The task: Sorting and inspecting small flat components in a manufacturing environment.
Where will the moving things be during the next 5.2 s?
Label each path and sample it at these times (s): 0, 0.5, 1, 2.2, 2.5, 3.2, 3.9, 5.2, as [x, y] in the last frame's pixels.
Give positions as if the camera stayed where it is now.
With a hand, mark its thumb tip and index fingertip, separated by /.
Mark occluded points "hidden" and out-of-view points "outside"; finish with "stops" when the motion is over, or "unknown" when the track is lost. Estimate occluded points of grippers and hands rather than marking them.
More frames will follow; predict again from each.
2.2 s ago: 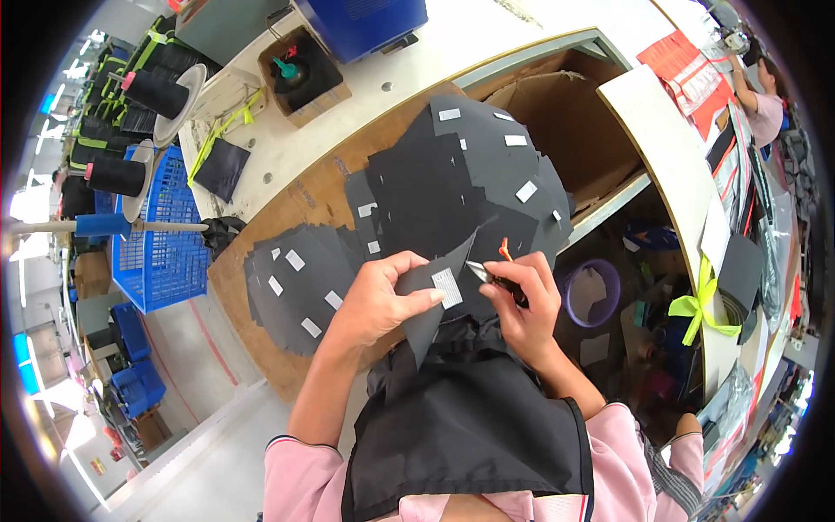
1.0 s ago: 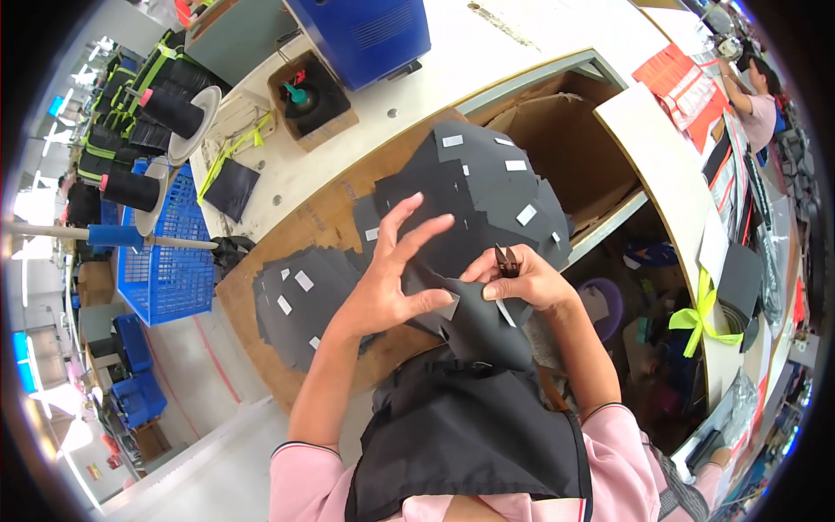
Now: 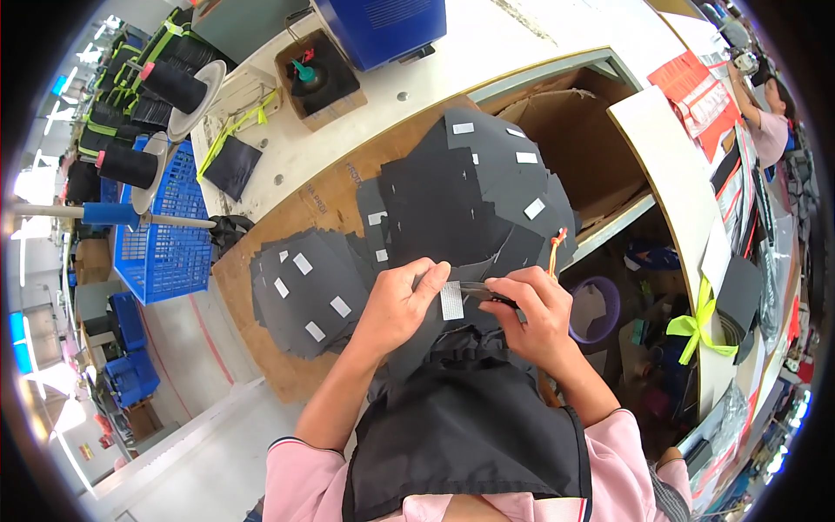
metal thread snips with orange cord: [491, 295] [513, 274] [503, 283] [497, 292] [566, 234] [455, 240] [474, 295] [507, 262]
dark gray fabric panel with white strips: [432, 320] [461, 309] [433, 327] [422, 334] [322, 296] [303, 296] stops
dark gray fabric panel with white strips: [432, 206] [432, 206] [432, 206] [432, 206] [432, 206] [416, 210] [405, 282] [436, 312]
left hand: [446, 261]/[435, 286] [430, 277]/[429, 267] [456, 269]/[437, 294] [439, 278]/[423, 298] [315, 268]/[305, 252] [383, 199]/[407, 193] [407, 237]/[410, 240] [430, 278]/[430, 282]
right hand: [483, 298]/[494, 282] [492, 294]/[494, 282] [491, 296]/[504, 264] [499, 292]/[504, 275] [549, 231]/[563, 219] [453, 233]/[455, 222] [456, 303]/[453, 281] [486, 278]/[493, 256]

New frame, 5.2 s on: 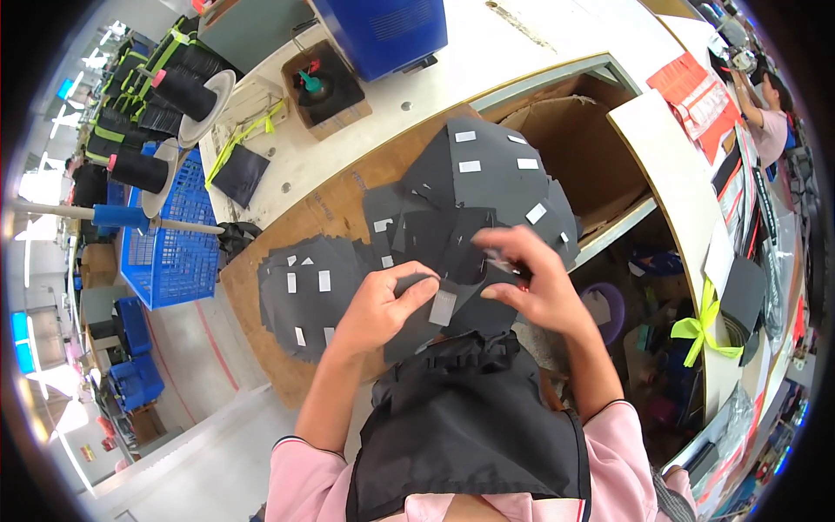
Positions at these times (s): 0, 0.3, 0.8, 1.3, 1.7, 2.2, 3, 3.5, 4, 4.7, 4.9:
metal thread snips with orange cord: [509, 266] [491, 279] [495, 304] [488, 304] [491, 310] [490, 307] [498, 310] [505, 286] [501, 278] [491, 304] [487, 303]
dark gray fabric panel with white strips: [438, 312] [457, 305] [432, 331] [426, 343] [426, 343] [425, 344] [425, 341] [436, 263] [484, 304] [445, 321] [446, 320]
left hand: [434, 281]/[434, 286] [437, 290]/[430, 248] [452, 278]/[440, 297] [460, 286]/[439, 304] [461, 287]/[443, 306] [462, 289]/[443, 308] [457, 291]/[440, 309] [375, 231]/[397, 237] [464, 291]/[436, 214] [447, 271]/[452, 284] [448, 270]/[451, 283]
right hand: [488, 282]/[495, 260] [477, 297]/[484, 286] [494, 313]/[498, 289] [498, 316]/[492, 299] [497, 320]/[492, 297] [498, 320]/[492, 303] [507, 324]/[497, 305] [489, 285]/[475, 296] [472, 291]/[474, 274] [483, 313]/[488, 292] [486, 314]/[492, 293]

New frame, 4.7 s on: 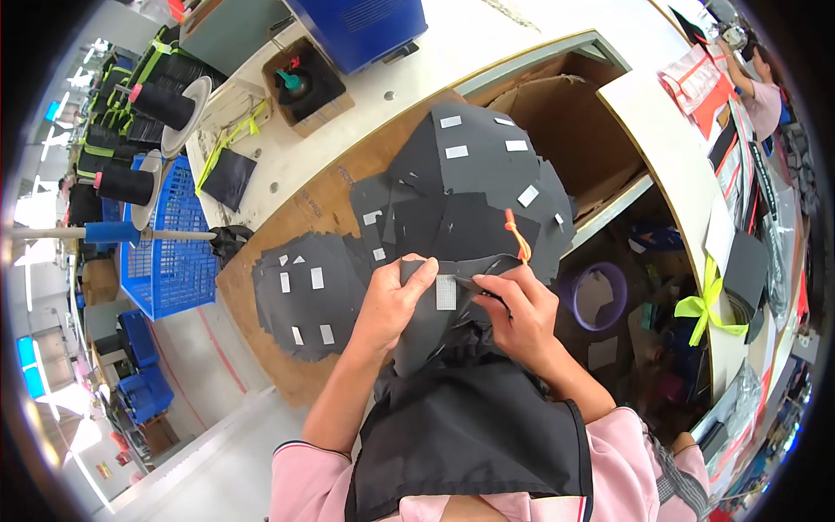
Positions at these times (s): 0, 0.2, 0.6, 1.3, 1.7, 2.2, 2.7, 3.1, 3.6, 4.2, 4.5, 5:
metal thread snips with orange cord: [483, 291] [478, 291] [486, 288] [484, 257] [488, 295] [491, 299] [510, 226] [508, 275] [468, 294] [463, 292] [460, 291] [468, 288]
dark gray fabric panel with white strips: [432, 313] [432, 312] [430, 311] [478, 310] [431, 317] [418, 329] [318, 294] stops
dark gray fabric panel with white strips: [481, 235] [481, 235] [481, 235] [481, 235] [481, 235] [481, 235] [481, 235] [433, 259] [432, 297] [404, 297] [398, 312] [397, 313]
left hand: [434, 260]/[441, 273] [435, 258]/[440, 272] [434, 258]/[438, 272] [447, 285]/[444, 274] [449, 278]/[453, 288] [451, 282]/[451, 288] [305, 267]/[291, 243] [410, 258]/[444, 263] [432, 290]/[437, 268] [425, 270]/[429, 273] [429, 278]/[431, 287] [434, 276]/[437, 284]
right hand: [475, 301]/[478, 279] [478, 302]/[481, 280] [480, 293]/[484, 273] [465, 281]/[466, 278] [492, 303]/[494, 277] [495, 304]/[494, 282] [503, 236]/[515, 214] [508, 277]/[508, 270] [477, 295]/[454, 267] [467, 299]/[471, 276] [467, 301]/[467, 284] [476, 302]/[475, 286]

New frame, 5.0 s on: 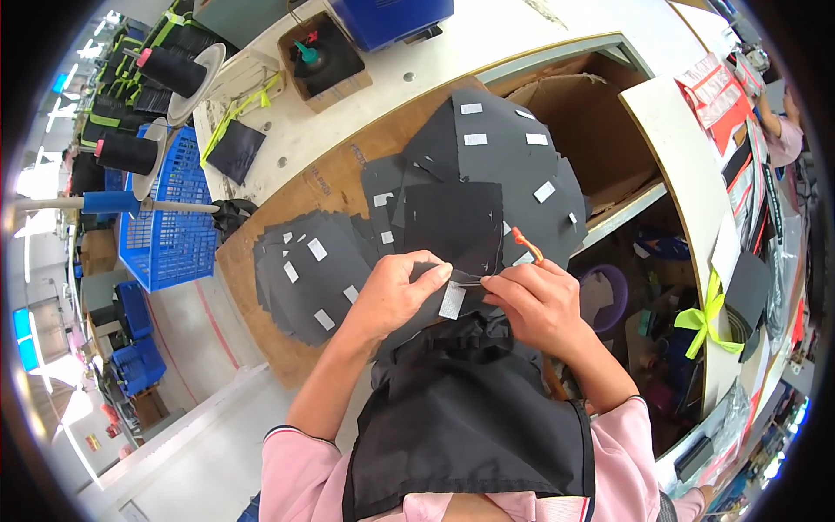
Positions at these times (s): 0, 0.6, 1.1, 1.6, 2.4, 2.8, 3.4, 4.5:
metal thread snips with orange cord: [483, 282] [481, 296] [493, 319] [516, 265] [501, 272] [503, 276] [490, 273] [503, 251]
dark gray fabric panel with white strips: [427, 309] [426, 313] [420, 314] [458, 273] [439, 307] [435, 311] [432, 312] [468, 266]
left hand: [447, 266]/[448, 274] [449, 281]/[444, 287] [452, 279]/[446, 285] [426, 259]/[430, 212] [460, 265]/[466, 264] [459, 269]/[463, 268] [450, 269]/[460, 268] [437, 261]/[387, 179]
right hand: [488, 297]/[491, 280] [493, 304]/[489, 282] [506, 317]/[502, 303] [497, 280]/[497, 274] [502, 283]/[505, 261] [500, 281]/[502, 261] [490, 282]/[498, 265] [483, 264]/[485, 248]

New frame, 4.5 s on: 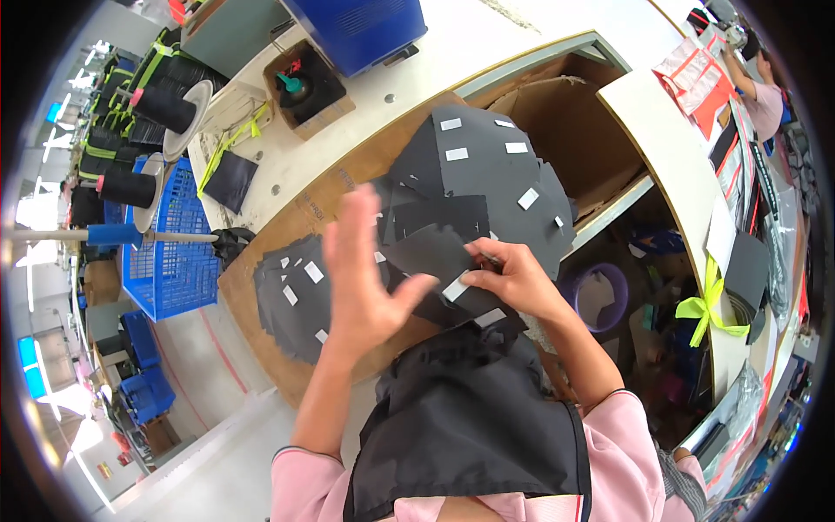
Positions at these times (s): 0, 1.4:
metal thread snips with orange cord: [485, 261] [517, 276]
dark gray fabric panel with white strips: [446, 278] [433, 316]
left hand: [420, 277]/[365, 204] [438, 281]/[438, 290]
right hand: [467, 275]/[467, 260] [497, 291]/[504, 264]

